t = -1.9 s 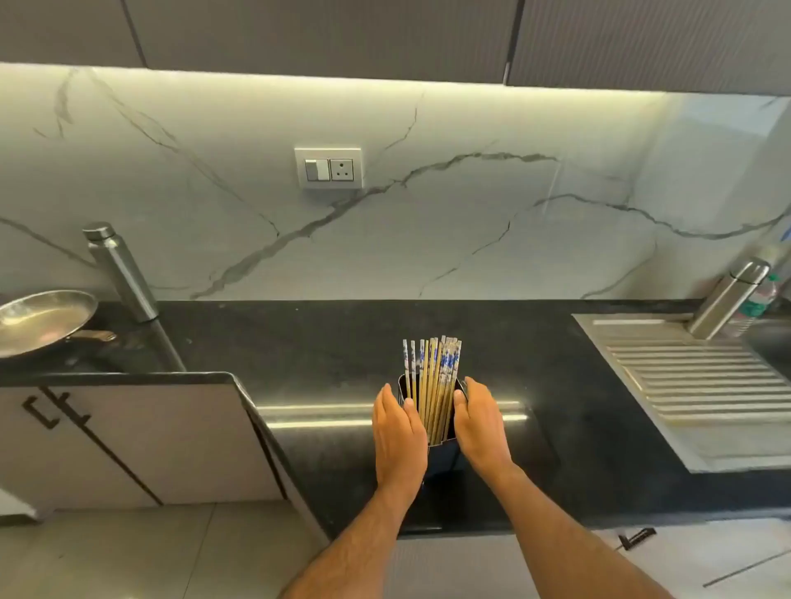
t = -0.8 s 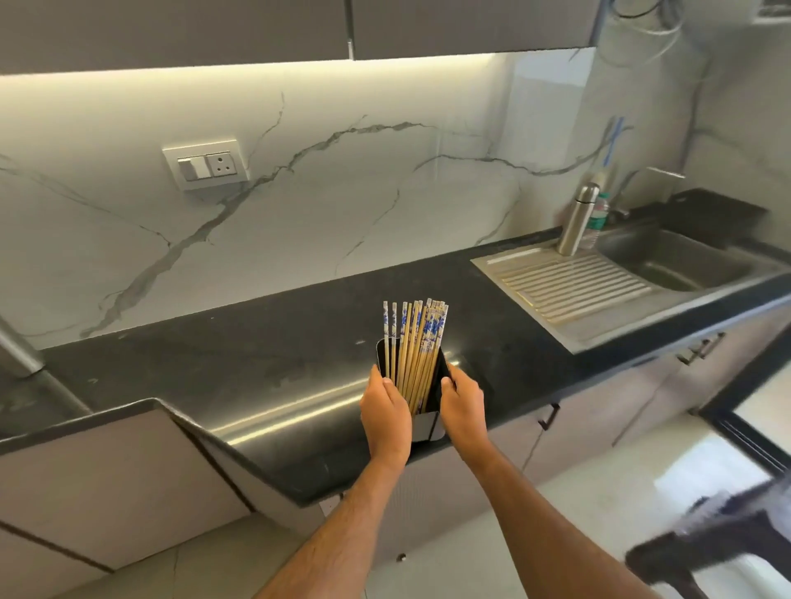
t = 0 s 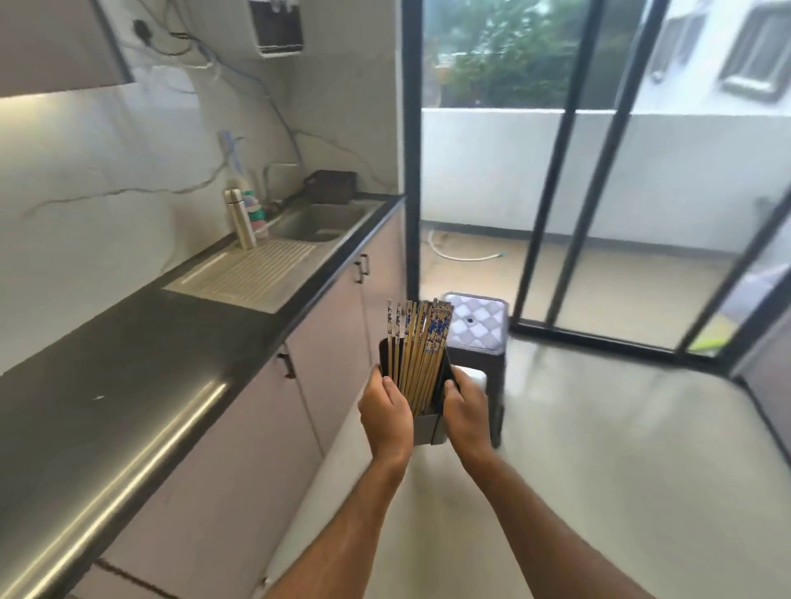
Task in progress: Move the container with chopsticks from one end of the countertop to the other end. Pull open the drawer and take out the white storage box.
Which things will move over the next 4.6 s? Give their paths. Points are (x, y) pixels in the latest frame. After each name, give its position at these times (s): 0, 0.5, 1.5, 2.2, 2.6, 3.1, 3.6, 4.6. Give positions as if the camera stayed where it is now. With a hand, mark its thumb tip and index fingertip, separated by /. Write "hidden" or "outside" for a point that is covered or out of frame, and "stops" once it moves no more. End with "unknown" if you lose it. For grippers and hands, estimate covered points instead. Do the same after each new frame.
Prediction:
dark gray chopstick container: (421, 400) (734, 461) outside outside outside outside outside outside
bunch of blue-patterned wooden chopsticks: (405, 353) (733, 402) outside outside outside outside outside outside
left hand: (391, 374)/(401, 369) (707, 416)/(723, 422) outside outside outside outside outside outside
right hand: (462, 383)/(443, 378) outside/(772, 444) outside outside outside outside outside outside

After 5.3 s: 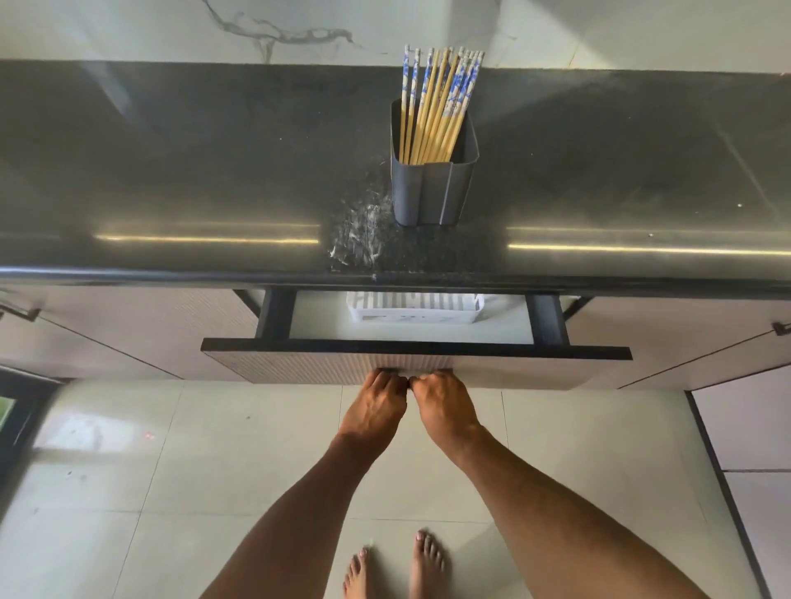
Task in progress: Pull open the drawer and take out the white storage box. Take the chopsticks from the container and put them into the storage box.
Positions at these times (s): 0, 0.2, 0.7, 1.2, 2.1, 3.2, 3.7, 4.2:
kitchen drawer with black handle: (414, 343) (415, 365) (411, 437) (413, 488) (427, 335) stops
left hand: (391, 406)/(403, 391) (386, 460)/(403, 448) outside/(400, 592) outside outside (408, 205)/(387, 136) (415, 75)/(410, 60) (407, 85)/(416, 83)
right hand: (417, 388)/(412, 379) (422, 439)/(413, 431) (425, 572)/(415, 560) outside outside (457, 222)/(488, 167) (448, 106)/(436, 96) (428, 84)/(422, 59)

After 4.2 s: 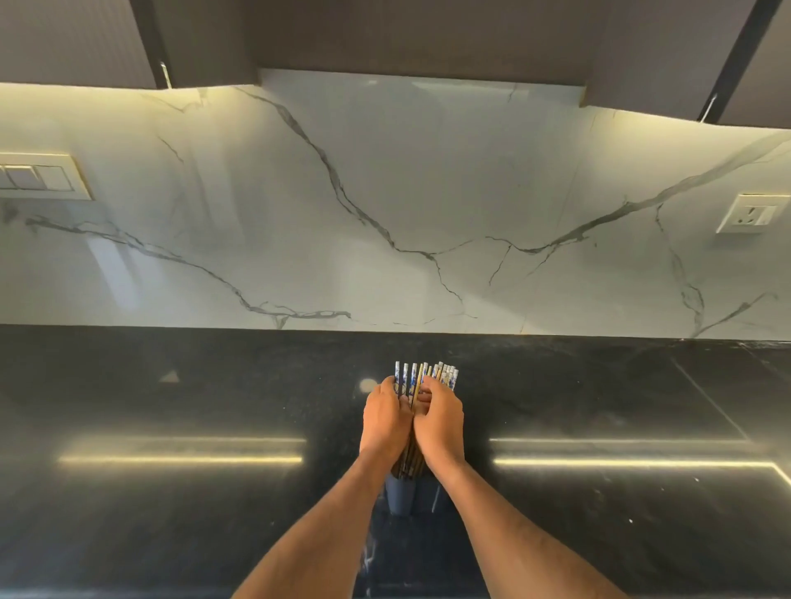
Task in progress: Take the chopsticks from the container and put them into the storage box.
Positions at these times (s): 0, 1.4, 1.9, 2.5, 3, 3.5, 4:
bunch of blue-patterned wooden chopsticks: (409, 410) (402, 412) (421, 387) (403, 427) (432, 462) (424, 457) (452, 497)
left hand: (399, 396)/(406, 393) (395, 385)/(391, 373) (419, 377)/(430, 394) (401, 409)/(419, 415) (421, 432)/(443, 423) (422, 408)/(438, 416) (472, 461)/(487, 483)
right hand: (416, 400)/(411, 385) (404, 394)/(396, 391) (423, 354)/(416, 355) (478, 356)/(468, 356) (452, 483)/(439, 516) (456, 505)/(434, 518) (454, 421)/(468, 340)

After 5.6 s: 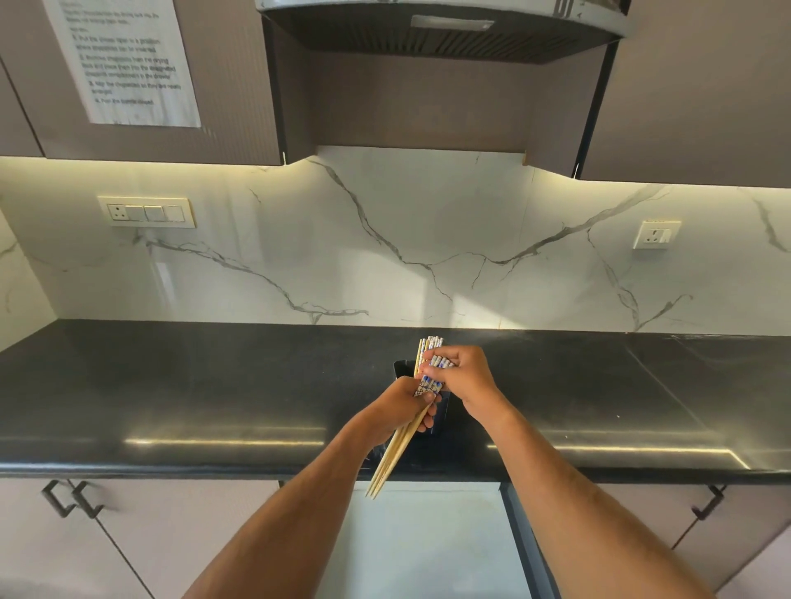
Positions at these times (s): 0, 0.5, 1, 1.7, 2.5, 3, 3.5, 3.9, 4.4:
bunch of blue-patterned wooden chopsticks: (407, 427) (411, 448) (433, 477) (443, 537) outside outside outside outside outside
left hand: (430, 392)/(439, 406) (421, 451)/(420, 463) (426, 481)/(419, 490) (415, 539)/(418, 540) outside outside outside outside outside
right hand: (423, 372)/(424, 358) (462, 380)/(458, 382) (485, 403)/(454, 427) (468, 544)/(462, 544) outside outside outside outside outside

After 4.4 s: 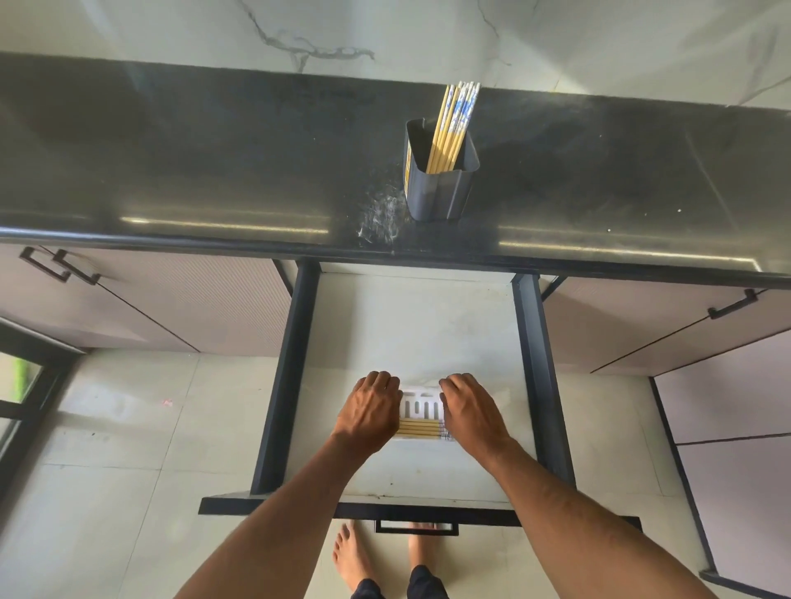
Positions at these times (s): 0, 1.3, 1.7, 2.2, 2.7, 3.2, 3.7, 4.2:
bunch of blue-patterned wooden chopsticks: (450, 135) (450, 135) (453, 138) (452, 139) (452, 140) (451, 138) (453, 133) (478, 60)
left hand: (390, 397)/(392, 398) (449, 94)/(445, 103) (450, 104)/(448, 111) (448, 111)/(448, 109) (449, 115)/(448, 113) (442, 120)/(446, 110) (435, 121)/(441, 102) (479, 53)/(492, 61)
right hand: (451, 411)/(445, 394) (462, 114)/(479, 95) (454, 117)/(464, 107) (455, 120)/(457, 116) (456, 121)/(454, 114) (455, 119)/(449, 112) (460, 103)/(459, 101) outside

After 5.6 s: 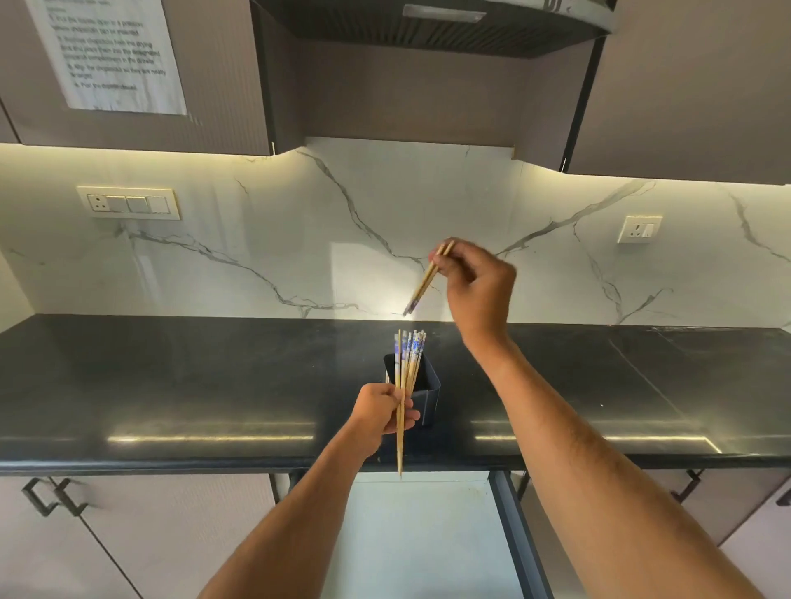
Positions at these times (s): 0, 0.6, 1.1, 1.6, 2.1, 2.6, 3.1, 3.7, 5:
bunch of blue-patterned wooden chopsticks: (402, 405) (377, 366) (395, 366) (399, 377) (413, 411) (413, 421) (402, 456) (407, 544) outside
left hand: (393, 395)/(409, 400) (375, 356)/(391, 350) (392, 358)/(403, 353) (402, 374)/(414, 374) (415, 405)/(429, 413) (413, 419)/(424, 427) (400, 462)/(404, 471) (391, 547)/(396, 546) outside
right hand: (442, 256)/(439, 250) (390, 403)/(378, 397) (445, 387)/(416, 392) (432, 369)/(430, 371) (424, 366)/(427, 334) (427, 373)/(433, 349) (429, 415)/(435, 392) (430, 548)/(420, 538) outside

